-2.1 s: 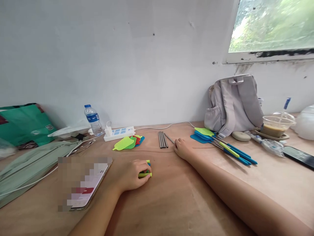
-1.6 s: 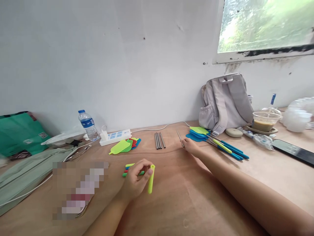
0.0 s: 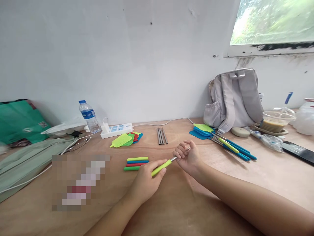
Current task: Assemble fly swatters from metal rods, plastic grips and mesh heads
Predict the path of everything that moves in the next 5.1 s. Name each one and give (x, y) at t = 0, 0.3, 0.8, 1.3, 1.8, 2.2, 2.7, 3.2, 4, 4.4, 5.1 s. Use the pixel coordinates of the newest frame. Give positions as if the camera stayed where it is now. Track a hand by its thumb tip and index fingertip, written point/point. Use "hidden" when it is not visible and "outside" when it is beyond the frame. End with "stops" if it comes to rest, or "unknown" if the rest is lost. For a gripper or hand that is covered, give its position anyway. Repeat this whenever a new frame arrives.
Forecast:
yellow-green plastic grip: (161, 168) (164, 169) (166, 175) (167, 177) (164, 169) (166, 172) (186, 160) (186, 162) (189, 156) (189, 157) hidden
metal rod: (179, 155) (178, 159) (182, 163) (181, 166) (177, 161) (177, 165) (188, 140) (185, 144) (175, 146) (175, 148) (176, 155)
yellow-green mesh head: (121, 140) (121, 140) (121, 140) (121, 140) (121, 140) (121, 140) (126, 138) (126, 141) (150, 124) (149, 137) (152, 145)
left hand: (164, 168)/(167, 163) (166, 170)/(164, 174) (169, 177)/(165, 184) (169, 176)/(164, 185) (165, 170)/(164, 175) (168, 174)/(165, 180) (125, 140)/(125, 133) (128, 140)/(127, 136) (155, 130)/(157, 127) (161, 141)/(157, 137) (166, 150)/(162, 148)
right hand: (181, 142)/(186, 149) (187, 141)/(192, 152) (184, 148)/(190, 160) (181, 150)/(186, 162) (183, 143)/(189, 153) (177, 151)/(186, 158) (184, 137)/(188, 141) (182, 143)/(183, 140) (181, 153)/(174, 147) (181, 155)/(173, 147) (179, 159)/(172, 154)

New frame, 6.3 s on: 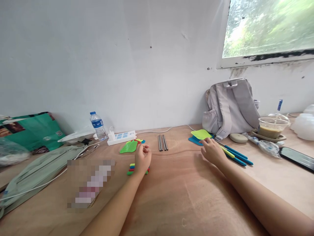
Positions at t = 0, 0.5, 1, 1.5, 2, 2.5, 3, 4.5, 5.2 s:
green plastic grip: (133, 173) (133, 173) (133, 173) (133, 173) (146, 173) (146, 177) (157, 183) (171, 156) (179, 160)
metal rod: (166, 142) (166, 142) (165, 141) (176, 138) (187, 144) (187, 143) (183, 137) (186, 148) (187, 156)
green mesh head: (129, 147) (130, 145) (142, 148) (135, 150) stops
red mesh head: (138, 143) (138, 144) (147, 149) (145, 146) stops
left hand: (148, 151)/(149, 148) (140, 147)/(138, 140) (144, 157)/(146, 145) (139, 170)/(142, 167) (141, 179)/(147, 175) (142, 180)/(146, 179) (156, 191)/(159, 186) (172, 158)/(171, 165) (178, 165)/(175, 170)
right hand: (196, 147)/(194, 144) (172, 157)/(166, 149) (169, 147)/(168, 147) (181, 144)/(179, 145) (178, 147)/(181, 148) (181, 145)/(181, 148) (180, 141)/(178, 145) (191, 133)/(196, 141) (192, 141)/(197, 151)

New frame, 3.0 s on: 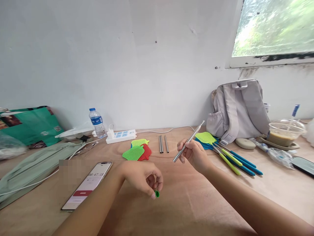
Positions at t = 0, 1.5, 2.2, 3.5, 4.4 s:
green plastic grip: (157, 193) (174, 161) (183, 167) (177, 156) (175, 166)
metal rod: (189, 142) (189, 153) (191, 162) (198, 152) (192, 152)
left hand: (156, 201)/(159, 195) (175, 163)/(173, 170) (182, 172)/(177, 177) (171, 158)/(166, 165) (162, 151)/(161, 155)
right hand: (185, 146)/(182, 150) (196, 136)/(201, 145) (197, 146)/(202, 157) (202, 141)/(206, 151) (189, 146)/(192, 153)

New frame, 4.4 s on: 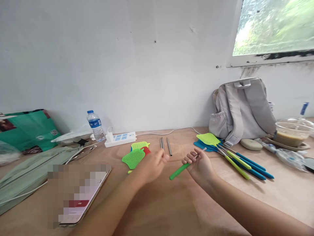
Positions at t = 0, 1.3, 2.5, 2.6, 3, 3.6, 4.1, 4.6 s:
green plastic grip: (179, 171) hidden hidden hidden hidden (232, 165) stops
metal rod: (197, 156) (173, 165) (177, 177) (180, 169) (199, 159) (218, 149) stops
green mesh head: (133, 158) (147, 177) (137, 199) (150, 171) (205, 138) stops
red plastic grip: (138, 179) (138, 179) (138, 179) (138, 179) (138, 179) (138, 179) (146, 181) (151, 184)
metal rod: (169, 146) (169, 146) (169, 146) (169, 146) (169, 146) (169, 146) (173, 148) (189, 144)
left hand: (164, 155)/(163, 159) (158, 173)/(153, 172) (159, 165)/(152, 168) (149, 150)/(144, 154) (140, 149)/(138, 153) (140, 180)/(145, 177) (140, 186)/(148, 184) (159, 174)/(157, 175)
right hand: (193, 149)/(196, 156) (186, 166)/(171, 161) (182, 181)/(178, 178) (188, 170)/(184, 171) (211, 147)/(213, 149) (177, 157)/(174, 155) (180, 153)/(180, 151) (193, 146)/(188, 151)

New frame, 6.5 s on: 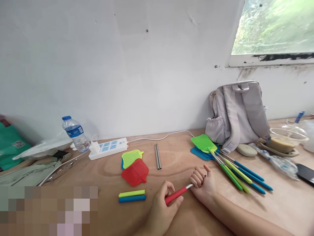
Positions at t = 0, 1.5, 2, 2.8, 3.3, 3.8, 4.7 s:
red plastic grip: (176, 195) (177, 193) (198, 188) (203, 183) (204, 183) (204, 183) (213, 181)
metal rod: (192, 184) (190, 180) (207, 164) (172, 175) (174, 178) (171, 186) (179, 186)
red mesh head: (135, 172) (135, 172) (135, 172) (135, 165) (141, 189) (137, 183) (138, 185)
left hand: (179, 196)/(173, 195) (180, 193)/(175, 201) (153, 178)/(163, 177) (147, 175)/(148, 177) (161, 186)/(162, 183) (157, 197)/(163, 191) (167, 187)/(169, 182)
right hand: (203, 164)/(205, 178) (189, 166)/(194, 176) (197, 168)/(199, 159) (177, 178)/(168, 173) (179, 182)/(172, 175) (177, 189)/(168, 182) (179, 187)/(181, 188)

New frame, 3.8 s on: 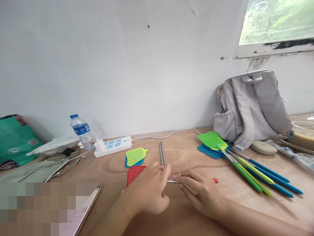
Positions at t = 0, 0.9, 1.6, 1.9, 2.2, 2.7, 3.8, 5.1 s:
red plastic grip: (213, 180) (225, 177) (242, 168) (241, 170) (242, 177) (243, 184) (250, 190) (250, 190)
metal rod: (175, 182) (184, 181) (191, 173) (191, 172) (194, 156) (218, 159) (219, 169) (219, 169)
red mesh head: (138, 178) (140, 180) (153, 178) (153, 174) (168, 148) (204, 145) (196, 154) (196, 154)
yellow-green plastic grip: (132, 192) (132, 192) (132, 192) (132, 192) (132, 192) (132, 192) (137, 200) (150, 180)
metal rod: (163, 153) (163, 153) (163, 153) (163, 153) (163, 153) (163, 153) (164, 155) (176, 172)
blue mesh head: (134, 163) (134, 163) (134, 163) (134, 163) (134, 163) (137, 164) (128, 159) (128, 159)
left hand: (161, 194)/(167, 188) (171, 183)/(173, 177) (165, 165)/(160, 159) (164, 163)/(160, 157) (138, 144)/(135, 141) (129, 166)/(132, 155) (135, 202)/(144, 193) (154, 179)/(157, 178)
right hand: (183, 187)/(172, 178) (184, 183)/(186, 185) (197, 178)/(192, 176) (194, 180)/(191, 180) (201, 165)/(197, 167) (225, 160)/(222, 161) (169, 163)/(168, 161) (174, 162)/(170, 170)

